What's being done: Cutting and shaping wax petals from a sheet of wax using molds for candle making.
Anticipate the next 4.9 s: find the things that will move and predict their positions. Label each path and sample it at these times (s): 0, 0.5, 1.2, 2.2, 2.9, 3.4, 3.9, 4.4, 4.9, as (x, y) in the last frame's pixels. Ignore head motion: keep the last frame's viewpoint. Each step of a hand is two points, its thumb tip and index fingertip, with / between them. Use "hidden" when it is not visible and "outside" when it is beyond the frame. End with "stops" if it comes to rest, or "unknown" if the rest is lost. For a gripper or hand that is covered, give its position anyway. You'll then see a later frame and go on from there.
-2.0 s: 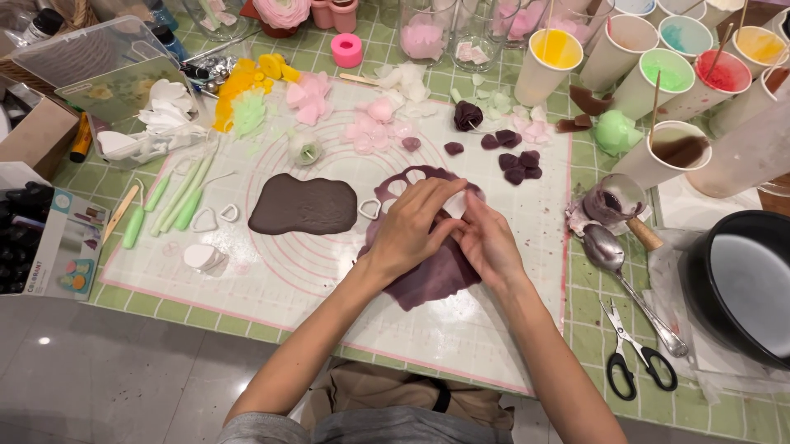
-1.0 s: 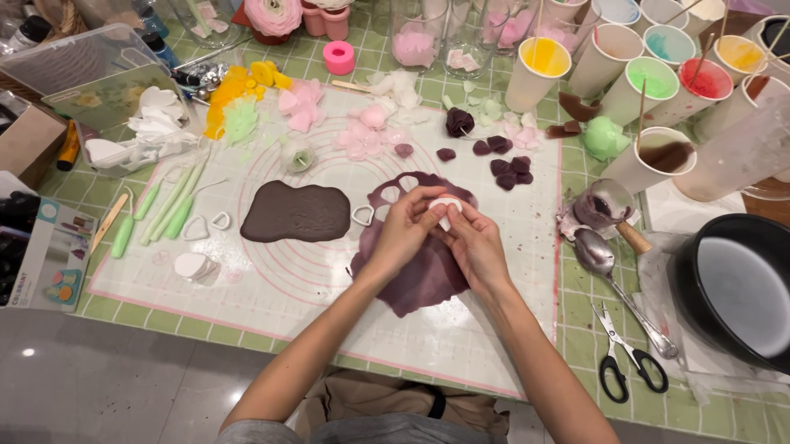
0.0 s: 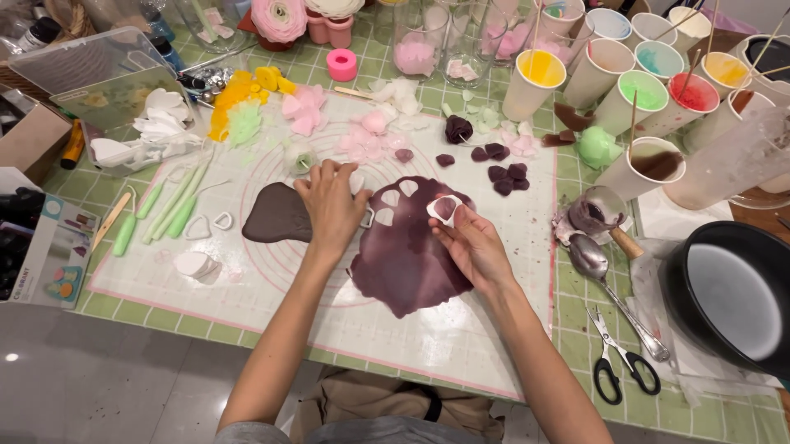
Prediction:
white petal mold, hollow half: (444, 210) (452, 211) (482, 192) (482, 193) (485, 193) (485, 194) (489, 195) (495, 195) (498, 195)
white petal-shaped outline cutter: (368, 218) (368, 218) hidden (364, 217) (427, 189) stops
purple wax petal: (446, 207) (444, 207) (403, 171) stops
left hand: (369, 194)/(355, 169) (443, 212)/(442, 200) (404, 215)/(409, 212) (364, 215)/(355, 204) (430, 206)/(427, 183) stops
right hand: (461, 208)/(440, 207) (462, 208)/(447, 205) (502, 190)/(479, 187) (503, 188)/(477, 188) (507, 190)/(482, 190) (506, 189)/(481, 189) (511, 190)/(485, 189) (515, 190)/(491, 189) (519, 192)/(495, 192)

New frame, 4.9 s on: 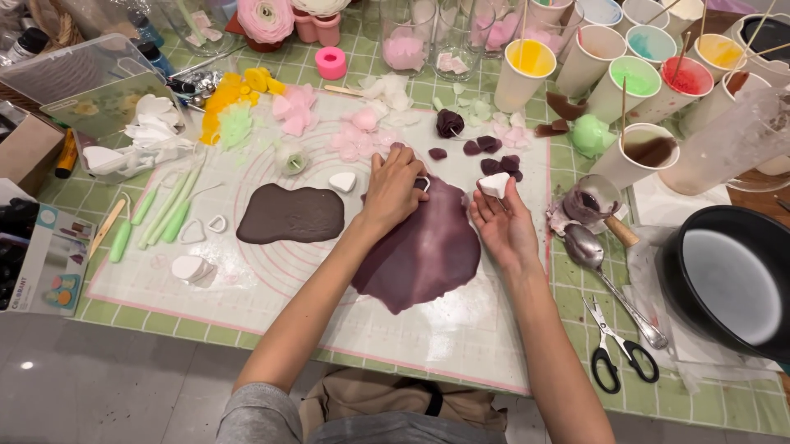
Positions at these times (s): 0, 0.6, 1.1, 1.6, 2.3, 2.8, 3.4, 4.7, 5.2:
white petal mold, hollow half: (494, 185) (494, 187) (460, 213) (455, 219) (463, 222) (463, 225) (464, 221) (438, 227) (433, 219)
white petal-shaped outline cutter: (422, 184) (420, 181) (430, 194) (435, 208) (431, 209) (427, 213) (358, 208) stops
purple wax petal: hidden (420, 182) (429, 194) (430, 199) (433, 207) (434, 204) (440, 197) hidden (435, 216)
left hand: (424, 196)/(422, 178) (422, 195)/(425, 171) (427, 196)/(430, 178) (434, 212)/(437, 201) (429, 207)/(426, 199) (424, 207)/(424, 202) (348, 201)/(358, 193) (430, 221)/(427, 213) (421, 197)/(421, 191)
right hand: (514, 181)/(490, 182) (513, 181)/(492, 182) (439, 214)/(443, 186) (434, 224)/(433, 199) (437, 224)/(441, 200) (442, 217)/(438, 215) (450, 205)/(445, 209) (449, 205)/(427, 212) (452, 203)/(427, 206)

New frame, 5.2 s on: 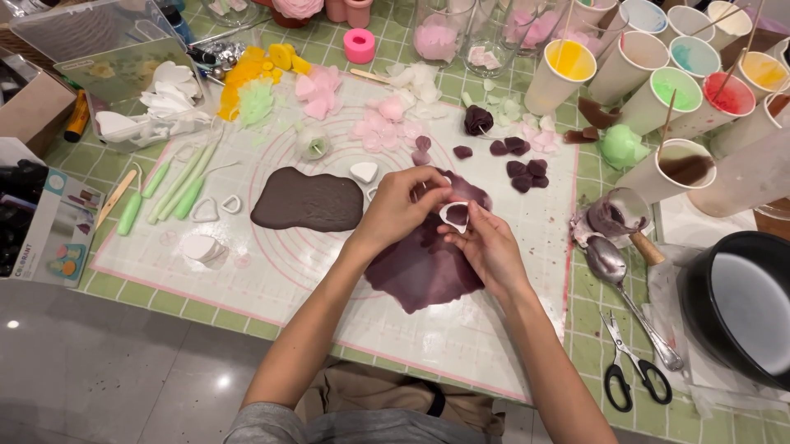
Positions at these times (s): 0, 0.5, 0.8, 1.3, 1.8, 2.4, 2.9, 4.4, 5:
white petal mold, hollow half: (454, 217) (472, 206) (487, 205) (510, 204) hidden hidden hidden hidden hidden
small glass pot with wooden handle: (617, 213) (617, 213) (617, 213) (617, 213) (619, 226) (617, 225) outside outside outside
purple wax petal: (457, 213) (470, 203) (602, 178) hidden hidden hidden hidden hidden hidden
left hand: (447, 193)/(446, 188) (469, 197)/(469, 189) (604, 178)/(601, 168) (628, 184)/(632, 185) (653, 135)/(658, 127) (668, 161)/(673, 152) outside outside (787, 23)/(783, 24)
right hand: (476, 202)/(449, 203) (490, 197)/(465, 194) (515, 199)/(495, 191) (536, 197)/(511, 190) (639, 258)/(649, 257) (652, 272)/(653, 274) outside outside outside

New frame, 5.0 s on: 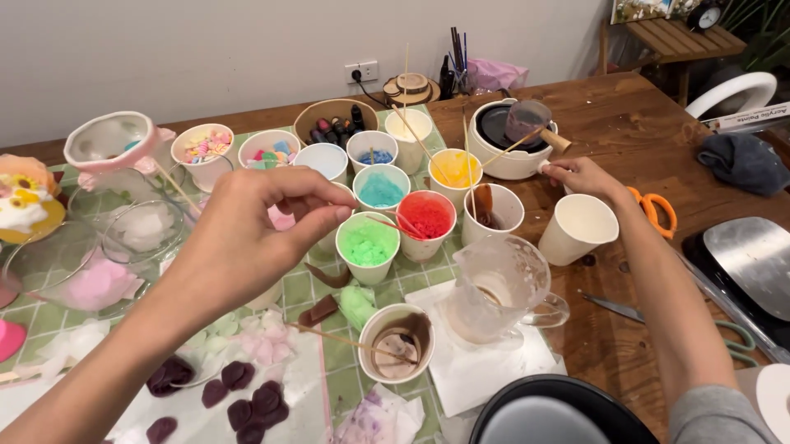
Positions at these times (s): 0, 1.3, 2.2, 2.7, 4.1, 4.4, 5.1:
left hand: (342, 217)/(349, 207) outside outside outside outside outside outside
right hand: (542, 170)/(547, 182) outside outside outside outside outside outside

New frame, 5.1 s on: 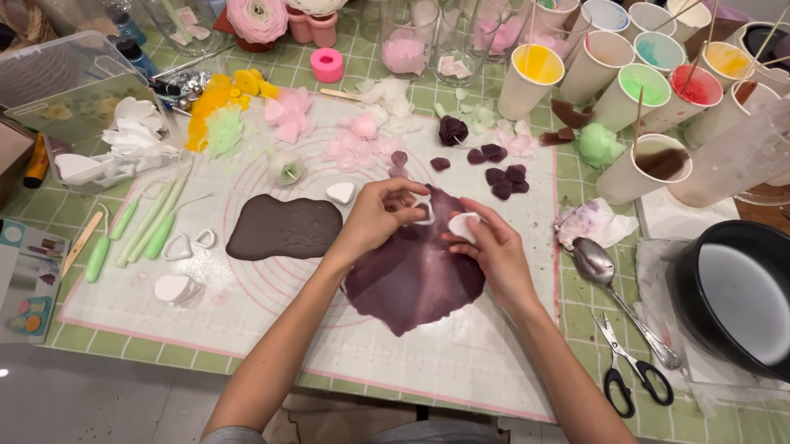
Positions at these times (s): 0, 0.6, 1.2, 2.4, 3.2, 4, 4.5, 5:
white petal mold, hollow half: (464, 227) (469, 241) (473, 254) (444, 246) (442, 248) (453, 234) (460, 244) (457, 242)
white petal mold, pressing half: (341, 192) (341, 192) (341, 192) (341, 192) (341, 192) (358, 171) (459, 236) (455, 235)
white petal-shaped outline cutter: (423, 212) (439, 232) (426, 220) (345, 207) stops
purple wax petal: (422, 212) (441, 233) (453, 227) (444, 244) (442, 244) (453, 233) hidden hidden
left hand: (420, 214)/(423, 197) (443, 239)/(449, 227) (425, 217)/(440, 206) (443, 242)/(432, 238) (442, 241)/(428, 230) (357, 182)/(359, 165) (454, 236)/(453, 222) (456, 237)/(463, 221)
right hand: (476, 219)/(463, 199) (445, 252)/(444, 230) (467, 232)/(459, 239) (462, 236)/(441, 230) (456, 237)/(436, 231) (477, 223)/(453, 221) (482, 224)/(455, 217) (477, 225)/(452, 223)

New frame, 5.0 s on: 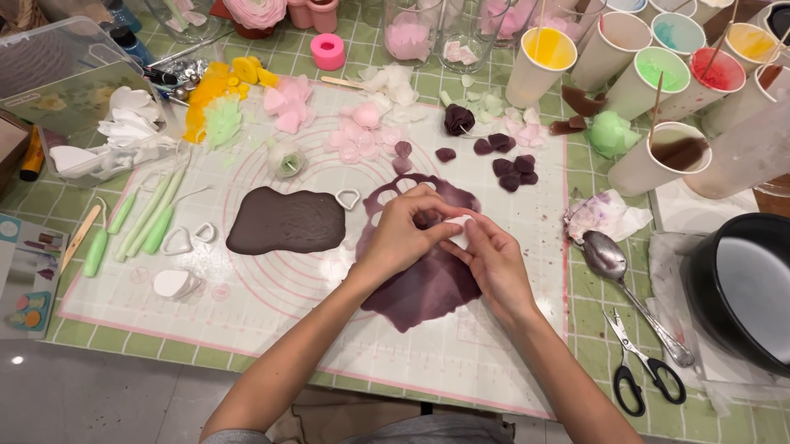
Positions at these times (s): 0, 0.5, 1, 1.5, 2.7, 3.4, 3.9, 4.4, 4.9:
white petal mold, hollow half: (459, 236) (467, 231) (470, 234) (464, 229) (468, 226) (469, 226) (489, 212) (518, 209) (518, 209)
white petal mold, pressing half: (458, 228) (468, 224) (469, 227) (453, 223) (348, 181) stops
purple wax petal: hidden hidden hidden hidden (461, 223) (462, 223) (438, 179) (436, 167) (436, 167)
left hand: (458, 230)/(466, 213) (475, 246)/(482, 209) (474, 241)/(479, 213) (454, 221)/(454, 204) (459, 223)/(460, 208) (462, 235)/(462, 216) (426, 188)/(429, 181) (441, 252)/(441, 248) (410, 224)/(409, 224)
right hand: (480, 217)/(454, 216) (472, 233)/(467, 214) (476, 236)/(469, 219) (475, 225)/(461, 207) (481, 218)/(467, 223) (472, 224)/(469, 218) (496, 207)/(487, 200) (540, 203)/(516, 193) (539, 201)/(515, 192)

